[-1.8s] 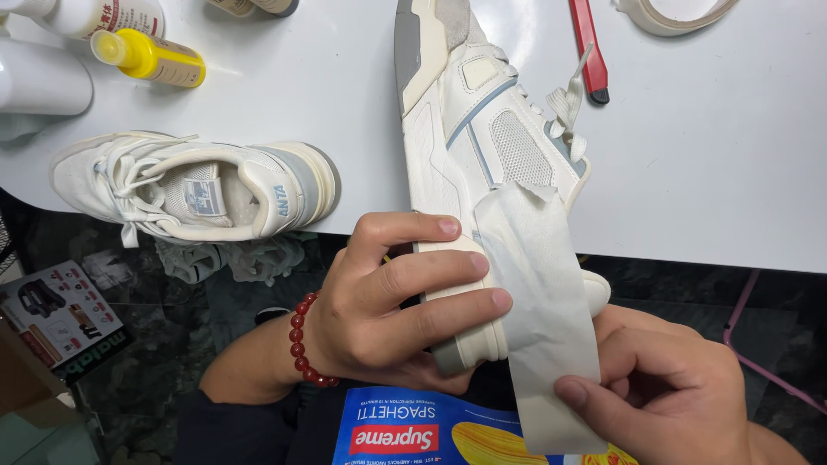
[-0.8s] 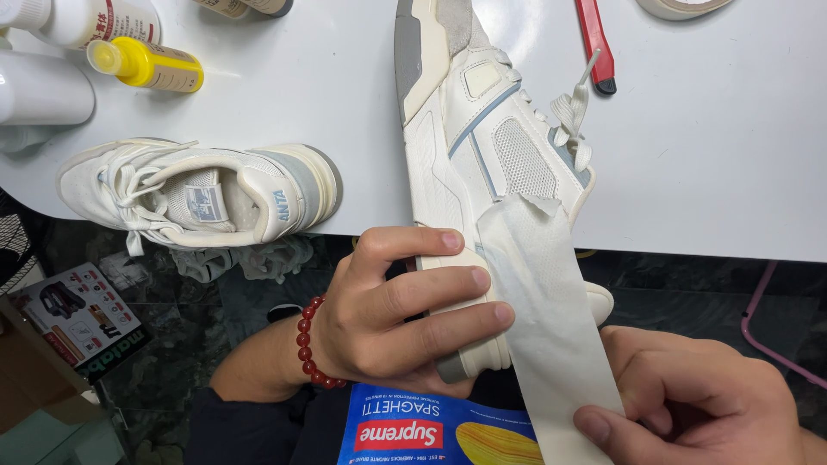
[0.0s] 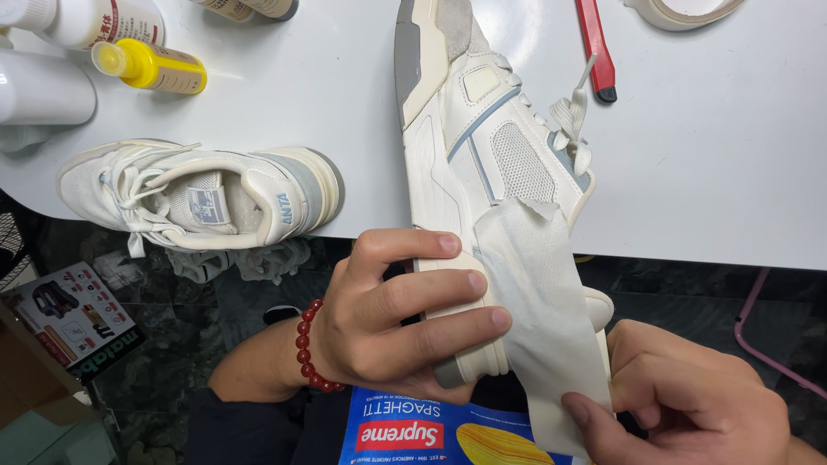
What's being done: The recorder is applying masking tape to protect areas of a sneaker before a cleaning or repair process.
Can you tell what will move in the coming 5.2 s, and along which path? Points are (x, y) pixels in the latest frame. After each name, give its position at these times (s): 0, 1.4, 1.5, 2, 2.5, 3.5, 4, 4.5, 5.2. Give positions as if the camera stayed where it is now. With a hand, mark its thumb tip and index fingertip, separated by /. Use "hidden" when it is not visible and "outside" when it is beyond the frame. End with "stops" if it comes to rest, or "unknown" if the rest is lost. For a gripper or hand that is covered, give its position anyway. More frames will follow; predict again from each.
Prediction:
white sneaker with masking tape: (494, 191) (500, 199) (499, 199) (493, 203) (483, 206) (491, 200) (493, 193) (496, 194) (499, 190)
wide cream masking tape roll: (572, 426) (556, 409) (555, 407) (540, 416) (530, 428) (572, 404) (578, 417) (584, 425) (598, 414)
left hand: (497, 365)/(501, 317) (501, 358)/(470, 326) (499, 357)/(472, 327) (484, 363)/(460, 331) (480, 372)/(450, 334) (504, 355)/(508, 328) (511, 348)/(520, 338) (510, 349)/(524, 339) (514, 341)/(533, 329)
right hand: (574, 404)/(633, 428) (556, 383)/(575, 379) (561, 380)/(582, 376) (554, 397)/(524, 337) (547, 376)/(512, 361) (596, 390)/(592, 332) (581, 365)/(583, 364) (584, 365)/(583, 372) (585, 368)/(604, 389)

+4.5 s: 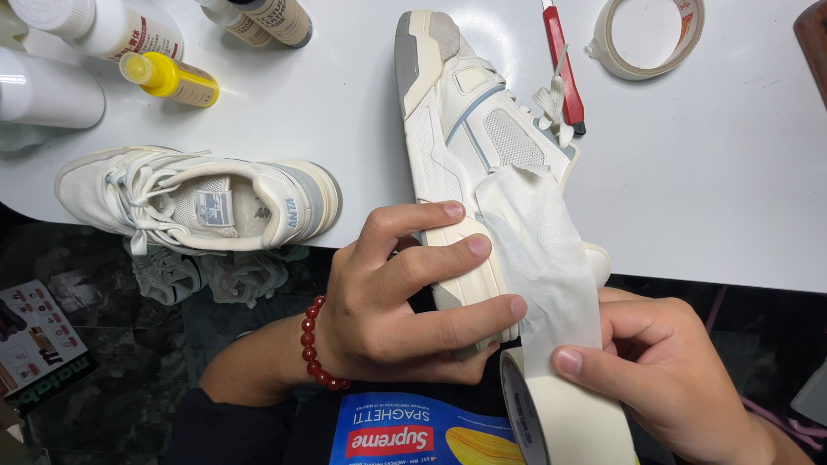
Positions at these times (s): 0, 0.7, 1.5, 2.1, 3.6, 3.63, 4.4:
white sneaker with masking tape: (492, 187) (495, 185) (497, 182) (499, 186) (480, 193) (481, 193) (469, 198)
wide cream masking tape roll: (566, 413) (581, 393) (571, 411) (582, 427) (526, 390) (524, 390) (526, 398)
left hand: (503, 329)/(520, 309) (506, 323)/(527, 302) (510, 328)/(526, 302) (508, 327)/(524, 314) (477, 342)/(457, 295) (477, 342)/(457, 296) (464, 354)/(437, 297)
right hand: (564, 357)/(563, 365) (568, 351)/(584, 369) (554, 357)/(573, 372) (558, 358)/(547, 356) (558, 303)/(518, 298) (556, 303)/(516, 301) (607, 383)/(643, 302)

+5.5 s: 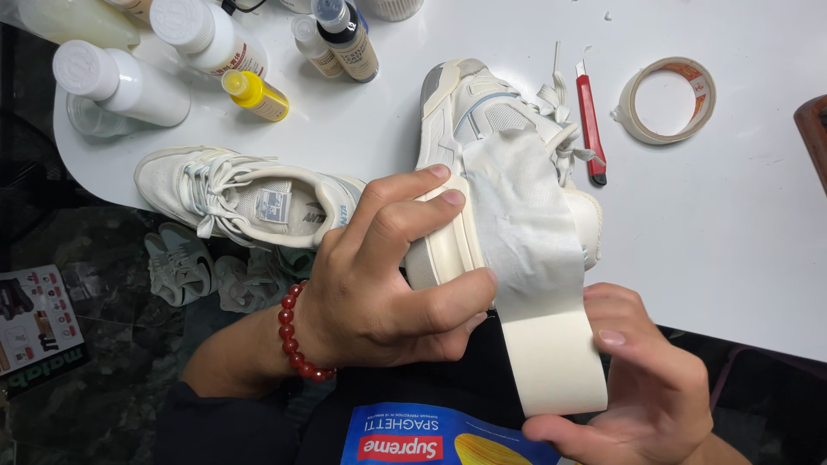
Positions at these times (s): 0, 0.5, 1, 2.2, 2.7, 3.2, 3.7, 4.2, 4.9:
white sneaker with masking tape: (504, 191) (521, 199) (535, 179) (538, 246) (545, 238) (556, 204) (558, 207) (546, 216) (540, 233)
wide cream masking tape roll: (554, 364) (575, 369) (617, 330) (563, 415) (572, 417) (596, 358) (572, 346) (553, 345) (576, 401)
left hand: (498, 330)/(496, 285) (511, 360)/(520, 274) (506, 259)/(510, 176) (513, 381)/(511, 326) (516, 365)/(552, 323) (502, 295)/(542, 221) (509, 293)/(551, 219) (500, 313)/(538, 251) (512, 360)/(540, 315)
right hand: (529, 425)/(608, 334) (610, 398)/(616, 300) (610, 421)/(677, 319) (604, 403)/(601, 341) outside/(598, 331) (593, 430)/(688, 349) (594, 383)/(626, 302) (577, 327)/(556, 297) (567, 390)/(601, 383)

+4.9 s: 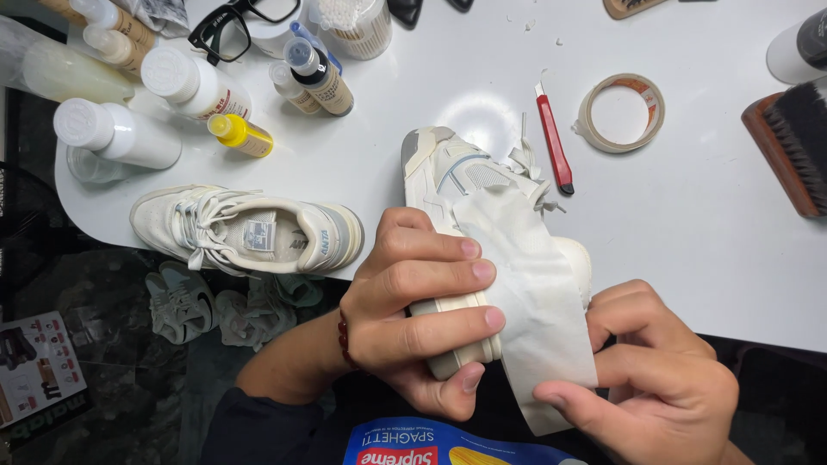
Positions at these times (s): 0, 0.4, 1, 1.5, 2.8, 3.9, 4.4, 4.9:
white sneaker with masking tape: (491, 245) (491, 240) (487, 238) (483, 241) (476, 239) (462, 231) (461, 231) (464, 189)
wide cream masking tape roll: (550, 403) (556, 418) (542, 398) (541, 406) (529, 390) (510, 380) (509, 378) (513, 337)
left hand: (479, 363)/(494, 318) (481, 360)/(493, 319) (472, 349)/(482, 301) (462, 342)/(470, 297) (454, 339)/(458, 298) (443, 345)/(420, 298) (450, 343)/(439, 306) (430, 316)/(425, 230)
right hand: (541, 393)/(571, 384) (541, 389)/(580, 404) (521, 355)/(556, 368) (523, 361)/(564, 380) (515, 350)/(545, 361) (497, 336)/(529, 354) (498, 326)/(533, 349) (495, 267)/(523, 294)

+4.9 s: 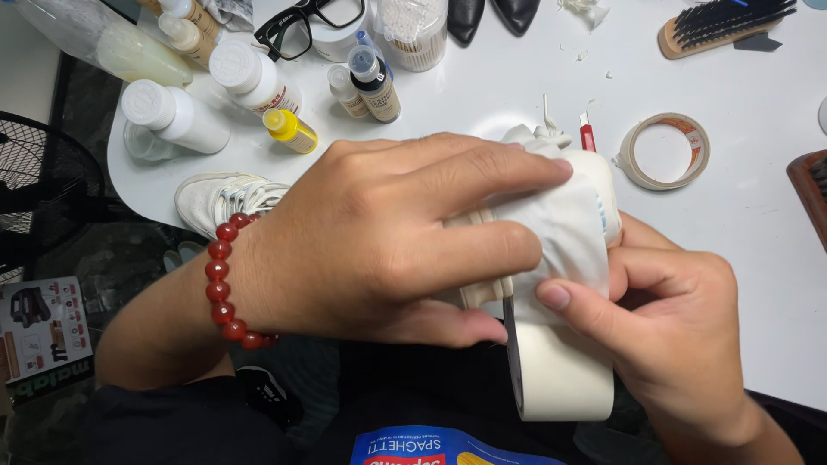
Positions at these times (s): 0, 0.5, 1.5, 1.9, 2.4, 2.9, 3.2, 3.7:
white sneaker with masking tape: (543, 213) (549, 167) (525, 149) (541, 267) (564, 301) (575, 311) (567, 311) (554, 308)
wide cream masking tape roll: (561, 366) (565, 325) (564, 292) (591, 382) (603, 414) (613, 430) (605, 423) (597, 421)
left hand: (504, 334)/(520, 250) (511, 284)/(523, 215) (492, 266)/(522, 156) (510, 307)/(519, 247) (537, 329)/(567, 277) (557, 352)/(591, 260) (540, 345)/(574, 263) (530, 346)/(555, 297)
right hand: (551, 293)/(575, 325) (559, 242)/(573, 268) (547, 198)/(584, 236) (581, 308)/(603, 343) (598, 339)/(620, 371) (610, 355)/(619, 384) (608, 354)/(608, 375) (597, 350)/(600, 375)

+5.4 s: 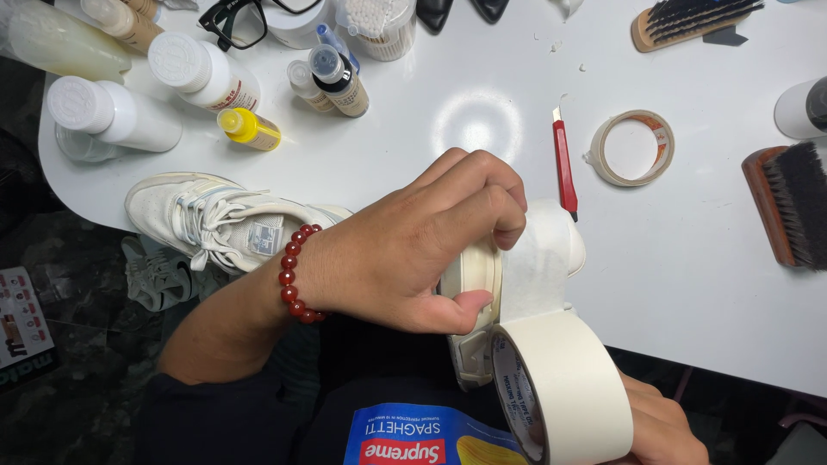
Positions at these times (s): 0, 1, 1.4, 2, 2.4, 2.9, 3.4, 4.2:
white sneaker with masking tape: (507, 278) (510, 284) (519, 309) (554, 369) (571, 379) (590, 331) (575, 326) (556, 325)
wide cream masking tape roll: (562, 390) (578, 402) (573, 415) outside (584, 463) outside outside outside
left hand: (479, 303)/(500, 249) (483, 305)/(514, 242) (499, 346)/(529, 273) (539, 426)/(544, 354) (548, 431)/(558, 380) (556, 421)/(591, 437) (545, 408)/(576, 420) (535, 380)/(540, 353)
right hand: (573, 429)/(557, 381) (595, 451)/(585, 387) (612, 383)/(577, 319) (581, 393)/(586, 367) (591, 407)/(607, 392) (606, 423)/(594, 374) (578, 407)/(548, 384) (569, 373)/(547, 343)

